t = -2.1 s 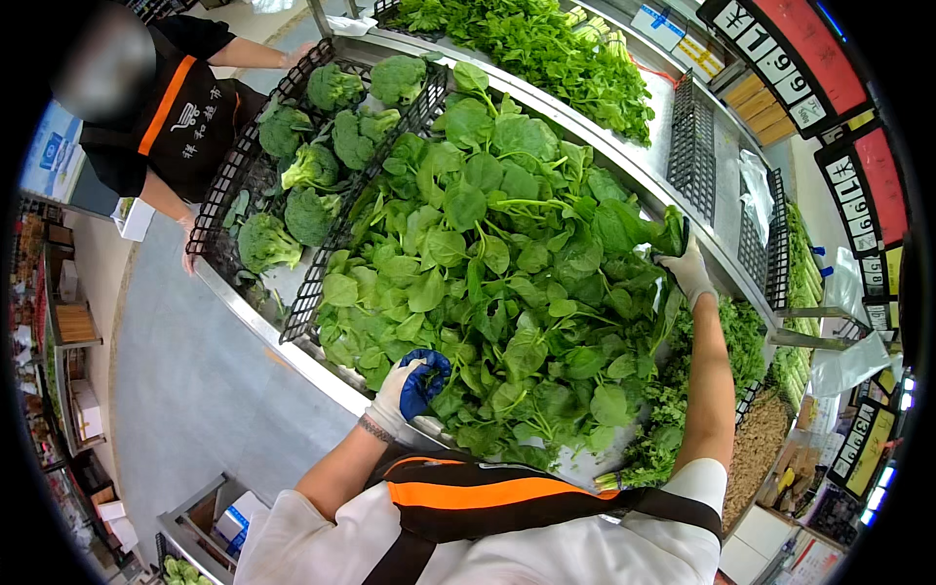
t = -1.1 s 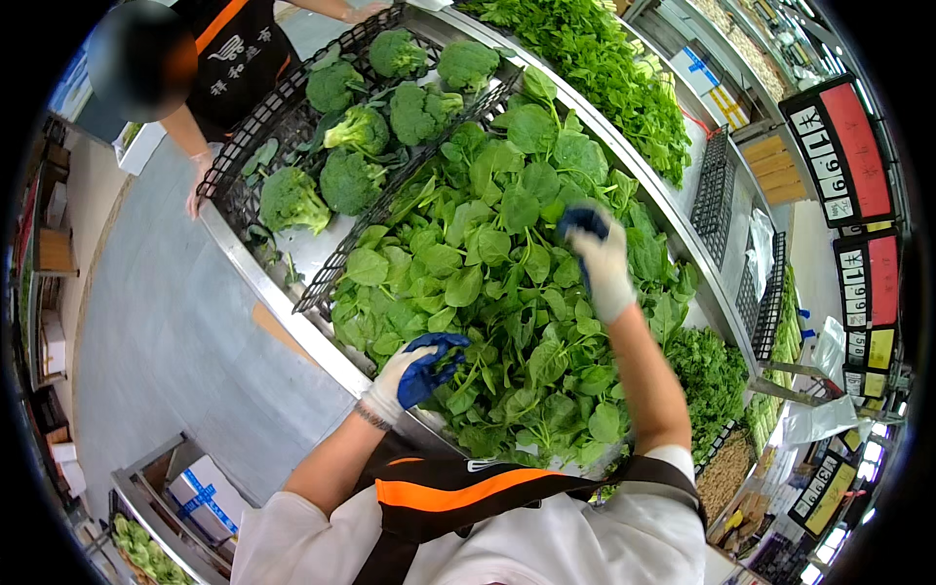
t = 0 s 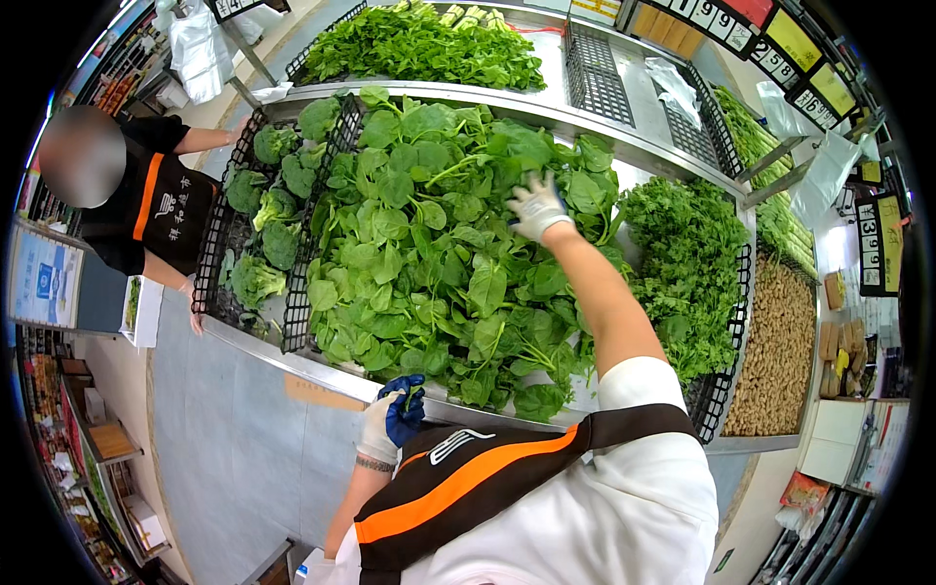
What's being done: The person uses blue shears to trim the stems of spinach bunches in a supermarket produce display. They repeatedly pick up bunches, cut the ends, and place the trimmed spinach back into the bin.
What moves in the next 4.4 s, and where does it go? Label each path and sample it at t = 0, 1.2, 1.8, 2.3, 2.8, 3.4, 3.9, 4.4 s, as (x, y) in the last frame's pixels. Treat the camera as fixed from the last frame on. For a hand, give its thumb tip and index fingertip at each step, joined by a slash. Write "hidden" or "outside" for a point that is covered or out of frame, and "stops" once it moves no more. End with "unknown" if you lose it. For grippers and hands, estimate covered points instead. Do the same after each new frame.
spinach stem trimmings: (408, 398) (434, 379) (421, 398) (429, 396) (438, 394) (426, 376) hidden hidden
left hand: (401, 388)/(414, 379) (426, 376)/(439, 364) (418, 388)/(426, 384) (442, 360)/(451, 354) (435, 386)/(445, 378) (418, 363)/(432, 362) (431, 369)/(437, 361) (409, 364)/(418, 352)
right hand: (520, 224)/(516, 197) (591, 220)/(589, 194) (533, 198)/(537, 189) (565, 173)/(560, 170) (594, 194)/(588, 190) (570, 218)/(576, 203) (535, 187)/(542, 157) (538, 148)/(538, 135)

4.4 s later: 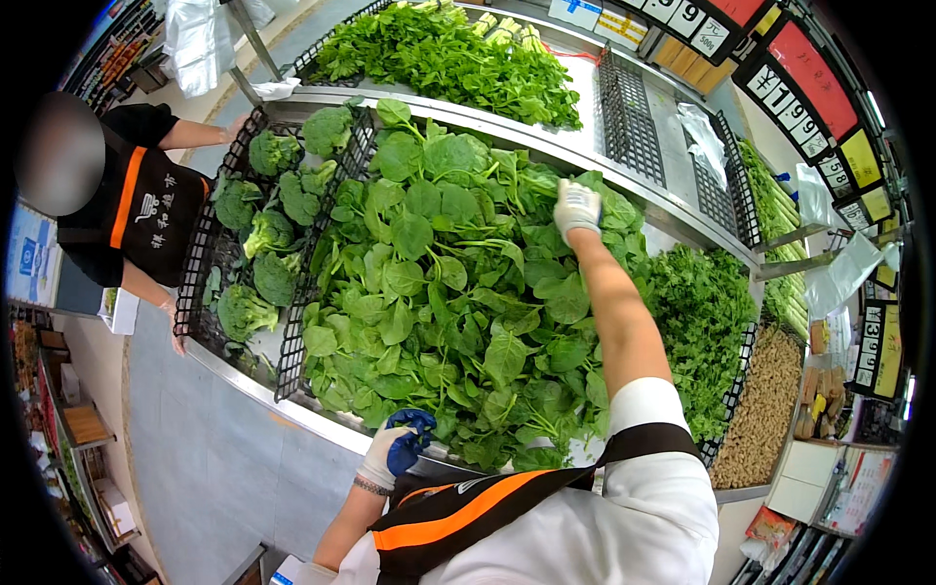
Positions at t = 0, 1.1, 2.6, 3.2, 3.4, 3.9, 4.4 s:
spinach sprig with long thick stem: hidden (535, 187) (553, 198) (413, 344) (401, 349) (361, 401) (381, 402)
left hand: (412, 431)/(421, 418) (421, 427)/(433, 412) (406, 460)/(422, 445) (442, 403)/(442, 388) (435, 415)/(435, 407) (401, 444)/(401, 443) (412, 443)/(404, 434)
right hand: (560, 199)/(562, 183) (535, 216)/(543, 196) (591, 213)/(568, 211) (449, 379)/(427, 361) (439, 389)/(419, 368) (426, 448)/(403, 429) (428, 435)/(411, 424)

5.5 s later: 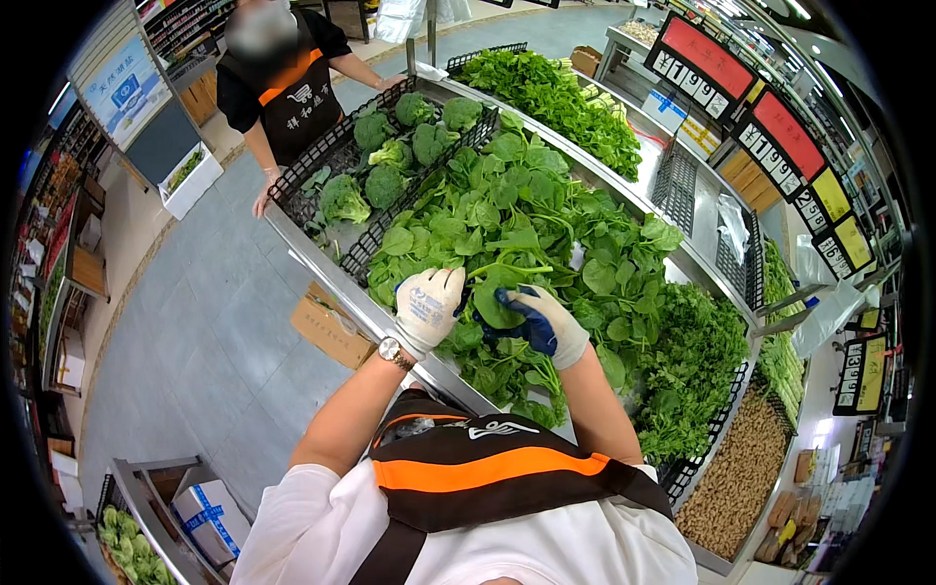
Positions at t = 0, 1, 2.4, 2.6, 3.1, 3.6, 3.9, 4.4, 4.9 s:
spinach sprig with long thick stem: (500, 269) (458, 228) (503, 221) (489, 218) (482, 257) (475, 258) (485, 266) (572, 219) hidden
spinach stem trimmings: hidden hidden hidden hidden hidden hidden (472, 300) (409, 278) (431, 296)
left hand: (456, 297)/(459, 272) (441, 262)/(428, 263) (462, 258)/(459, 260) (456, 264)/(465, 270) (451, 288)/(455, 287) (475, 282)/(476, 280) (472, 277)/(477, 270) (404, 254)/(414, 262) (430, 288)/(434, 285)
right hand: (512, 290)/(494, 285) (530, 308)/(550, 273) (557, 254)/(571, 234) (542, 258)/(549, 234) (506, 280)/(500, 260) (499, 294)/(496, 281) (497, 282)/(503, 272) (577, 205)/(588, 192) (590, 270)/(591, 255)

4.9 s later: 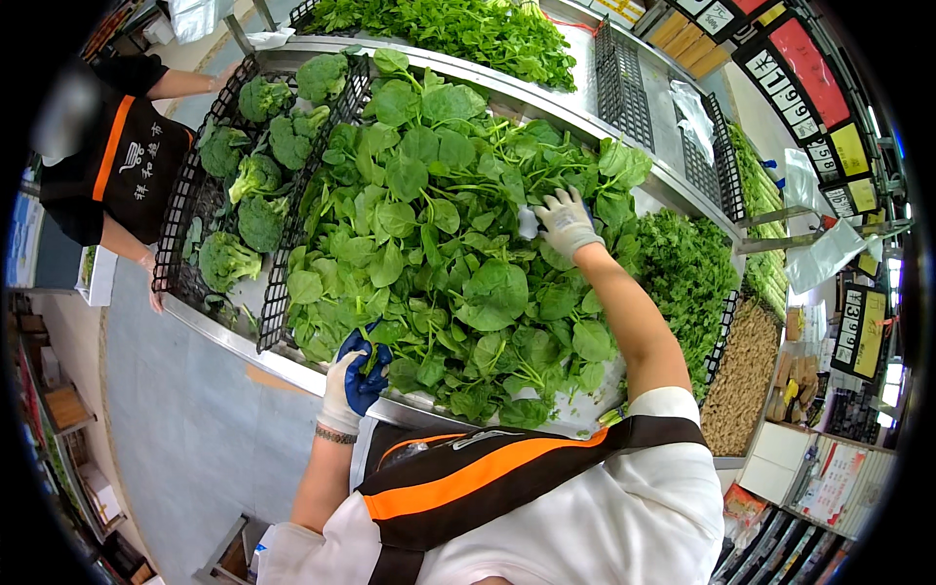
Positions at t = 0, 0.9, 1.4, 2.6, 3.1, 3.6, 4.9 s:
broad-leaved spinach sprig: hidden (528, 247) (479, 278) (552, 126) (616, 179) stops
spinach stem trimmings: (369, 361) (399, 361) hidden hidden (446, 345) (447, 342) (425, 351)
left hand: (362, 352)/(366, 343) (398, 348)/(402, 329) (453, 305)/(458, 276) (437, 318)/(447, 312) (443, 328)/(455, 310) (460, 329)/(473, 321) (423, 324)/(440, 320)
right hand: (544, 229)/(541, 208) (530, 262)/(525, 237) (517, 288)/(513, 269) (598, 150)/(612, 117) (597, 244)/(599, 221) (563, 195)/(554, 191) (614, 248)/(621, 230)

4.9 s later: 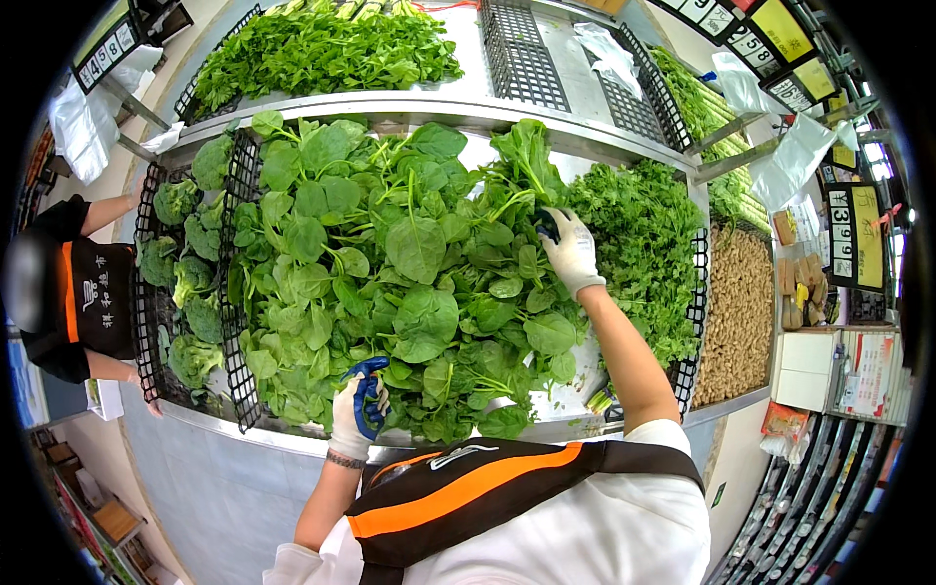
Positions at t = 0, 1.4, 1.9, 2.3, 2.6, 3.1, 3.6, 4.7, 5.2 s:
spinach sprig with pale stem: (538, 222) (420, 296) (420, 313) (415, 330) (421, 350) (425, 340) (427, 338) (523, 149) (527, 152)
spinach stem trimmings: (374, 398) hidden hidden hidden hidden hidden hidden (361, 445) (365, 447)
left hand: (364, 374)/(381, 363) (386, 382)/(399, 345) (380, 402)/(389, 367) (384, 428)/(394, 406) (417, 454)/(426, 434) (425, 437)/(444, 416) (419, 427)/(422, 407) (363, 433)/(372, 423) (349, 421)/(364, 424)
right hand: (542, 232)/(544, 210) (446, 312)/(423, 304) (434, 341)/(406, 329) (432, 377)/(413, 370) (438, 399)/(420, 390) (433, 387)/(414, 382) (452, 395)/(430, 370) (525, 192)/(520, 187) (553, 203)/(549, 197)

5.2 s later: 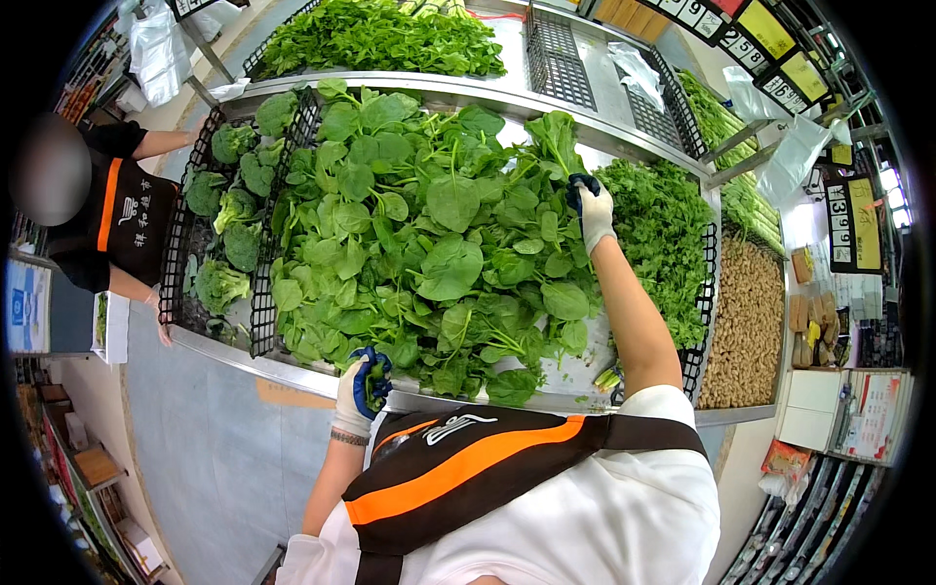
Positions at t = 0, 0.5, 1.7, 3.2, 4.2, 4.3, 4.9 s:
large handful of spinach: (548, 256) (548, 256) (542, 249) (490, 132) (471, 138) stops
small spinach sprig: hidden hidden hidden hidden (489, 174) (487, 172) (480, 205)
spinach stem trimmings: (374, 380) (391, 379) hidden (416, 220) (387, 342) (389, 341) hidden
left hand: (364, 351)/(378, 356) (392, 366)/(399, 355) (398, 316)/(410, 306) (411, 193)/(422, 191) (378, 315)/(395, 318) (379, 315)/(395, 318) (388, 280)/(404, 282)
right hand: (576, 183)/(573, 178) (553, 243)/(571, 214) (583, 256)/(573, 246) (543, 160)/(547, 138) (489, 174)/(497, 179) (484, 163)/(496, 172) (503, 202)/(499, 203)

